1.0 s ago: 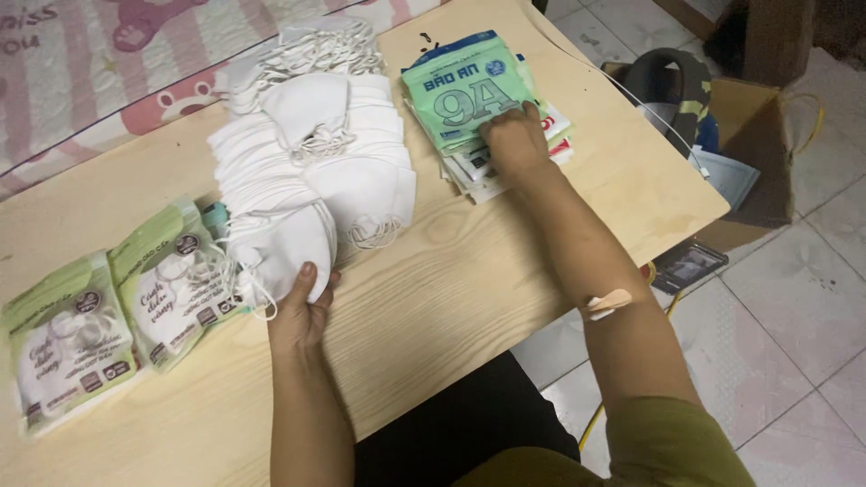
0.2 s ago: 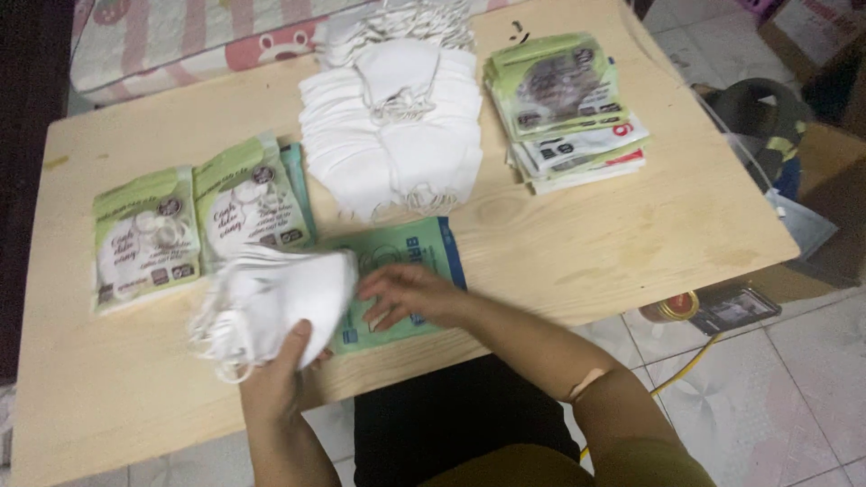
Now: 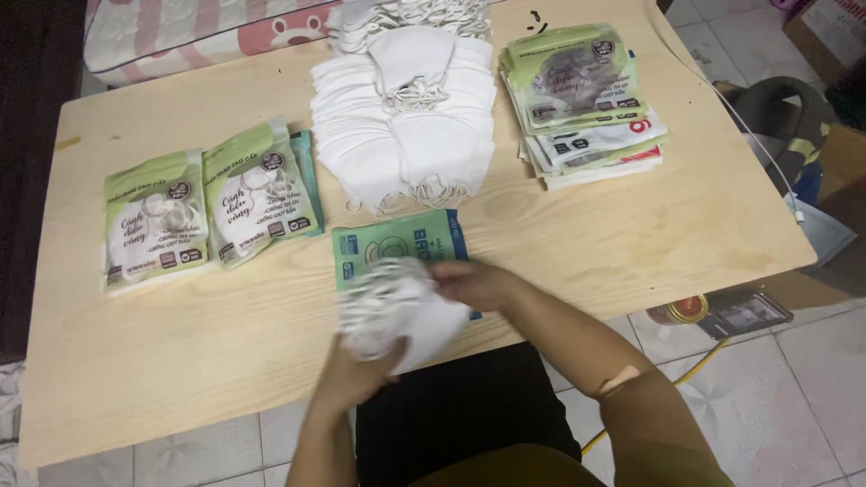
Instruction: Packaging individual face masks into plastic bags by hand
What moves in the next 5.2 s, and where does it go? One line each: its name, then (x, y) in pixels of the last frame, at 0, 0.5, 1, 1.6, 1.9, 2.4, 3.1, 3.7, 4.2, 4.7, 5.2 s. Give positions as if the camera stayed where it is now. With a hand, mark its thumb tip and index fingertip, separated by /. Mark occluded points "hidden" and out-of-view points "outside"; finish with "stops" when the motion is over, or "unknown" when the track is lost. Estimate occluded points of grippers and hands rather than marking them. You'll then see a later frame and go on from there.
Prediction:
green and blue Bảo An 9A plastic bag: (401, 262) (399, 276) (386, 278) (376, 297) (374, 304) (418, 306) (412, 285) (428, 285) (429, 278) (389, 297) (412, 256)
small stack of white face masks: (402, 315) (532, 226) (493, 256) (446, 285) (449, 297) hidden hidden hidden hidden hidden hidden
left hand: (407, 338)/(404, 320) (492, 283)/(454, 233) (438, 283)/(433, 279) (394, 288)/(402, 284) (431, 296)/(424, 281) (470, 330)/(463, 300) (350, 281)/(368, 282) (350, 279)/(357, 274) (366, 298)/(370, 275) (351, 281)/(352, 284) (448, 322)/(435, 285)
right hand: (434, 295)/(418, 286) (530, 221)/(535, 215) (496, 260)/(499, 245) (447, 288)/(432, 264) (427, 301)/(416, 281) (416, 280)/(404, 263) (449, 251)/(439, 199) (443, 237)/(447, 240) (439, 227)/(445, 230) (445, 238)/(454, 229) (442, 266)/(440, 252)

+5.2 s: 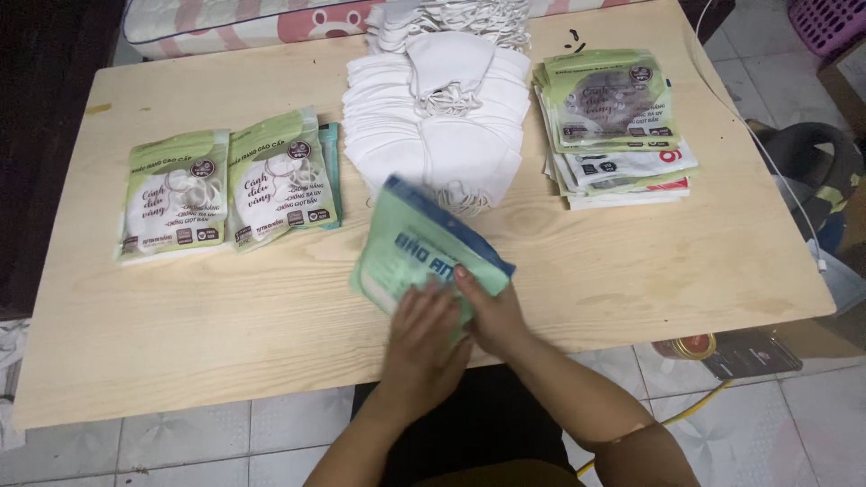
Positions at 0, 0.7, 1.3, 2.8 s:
green and blue Bảo An 9A plastic bag: (426, 260) (412, 287) (412, 281) (161, 239)
left hand: (459, 331)/(451, 292) (354, 269)/(360, 269) (421, 306)/(411, 268) (129, 269)/(86, 257)
right hand: (458, 274)/(456, 259) (449, 278)/(447, 269) (422, 302)/(417, 263) (312, 277)/(295, 240)

